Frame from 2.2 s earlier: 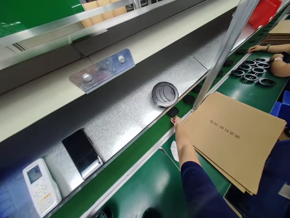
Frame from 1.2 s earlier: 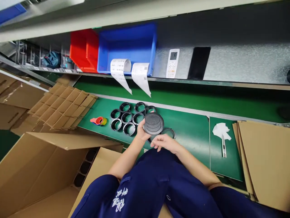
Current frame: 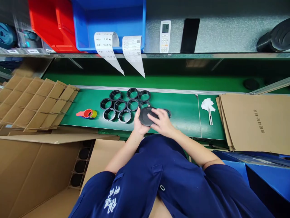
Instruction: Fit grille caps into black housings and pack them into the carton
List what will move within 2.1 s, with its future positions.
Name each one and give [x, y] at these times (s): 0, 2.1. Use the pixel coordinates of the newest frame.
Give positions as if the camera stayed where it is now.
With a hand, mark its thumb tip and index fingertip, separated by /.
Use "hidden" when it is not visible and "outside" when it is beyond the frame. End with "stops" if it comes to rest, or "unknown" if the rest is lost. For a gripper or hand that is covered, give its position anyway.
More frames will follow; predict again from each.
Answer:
black round grille cap: [148, 116] [127, 138]
left hand: [140, 108]/[150, 108] [137, 148]/[127, 131]
right hand: [152, 125]/[149, 116] [127, 136]/[135, 133]

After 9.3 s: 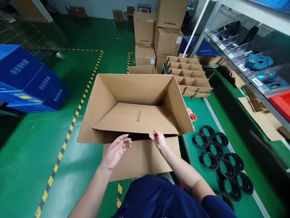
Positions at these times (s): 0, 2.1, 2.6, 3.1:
flat printed cardboard sheet: [136, 119] [133, 130] stops
cardboard divider grid: [188, 73] [193, 34] [64, 56] [106, 130]
right hand: [153, 131]/[154, 131] [182, 68]/[180, 70] [153, 122]/[145, 120] [157, 128]/[154, 131]

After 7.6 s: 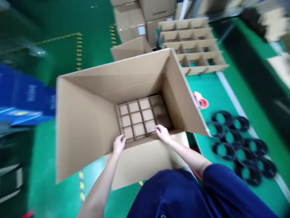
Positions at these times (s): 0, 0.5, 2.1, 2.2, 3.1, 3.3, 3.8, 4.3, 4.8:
left hand: [124, 138]/[126, 136] [121, 127]/[118, 121] [121, 121]/[118, 119] [121, 122]/[118, 119] unknown
right hand: [156, 130]/[155, 130] [160, 146]/[157, 140] [160, 105]/[161, 108] [160, 108]/[161, 111] [159, 117]/[161, 116] [157, 140]/[155, 138] [157, 175]/[155, 172] [189, 179]/[185, 175] [212, 201]/[210, 196]

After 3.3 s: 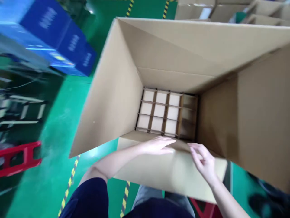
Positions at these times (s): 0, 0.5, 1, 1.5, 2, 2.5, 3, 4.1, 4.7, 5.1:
left hand: [170, 151]/[174, 140] [167, 158]/[175, 149] [173, 154]/[173, 140] [217, 206]/[222, 187] outside outside outside outside unknown
right hand: [189, 152]/[186, 147] [172, 193]/[169, 187] [205, 216]/[198, 206] outside outside outside outside outside unknown

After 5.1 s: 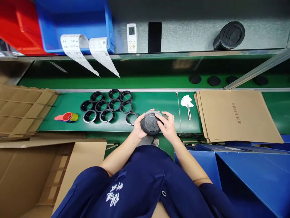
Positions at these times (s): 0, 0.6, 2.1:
black round grille cap: [152, 123] [150, 127] [131, 117]
left hand: [145, 113]/[153, 110] [144, 116]/[153, 115] [125, 117]/[129, 120]
right hand: [159, 122]/[155, 116] [156, 124]/[149, 122] [129, 122]/[133, 111]

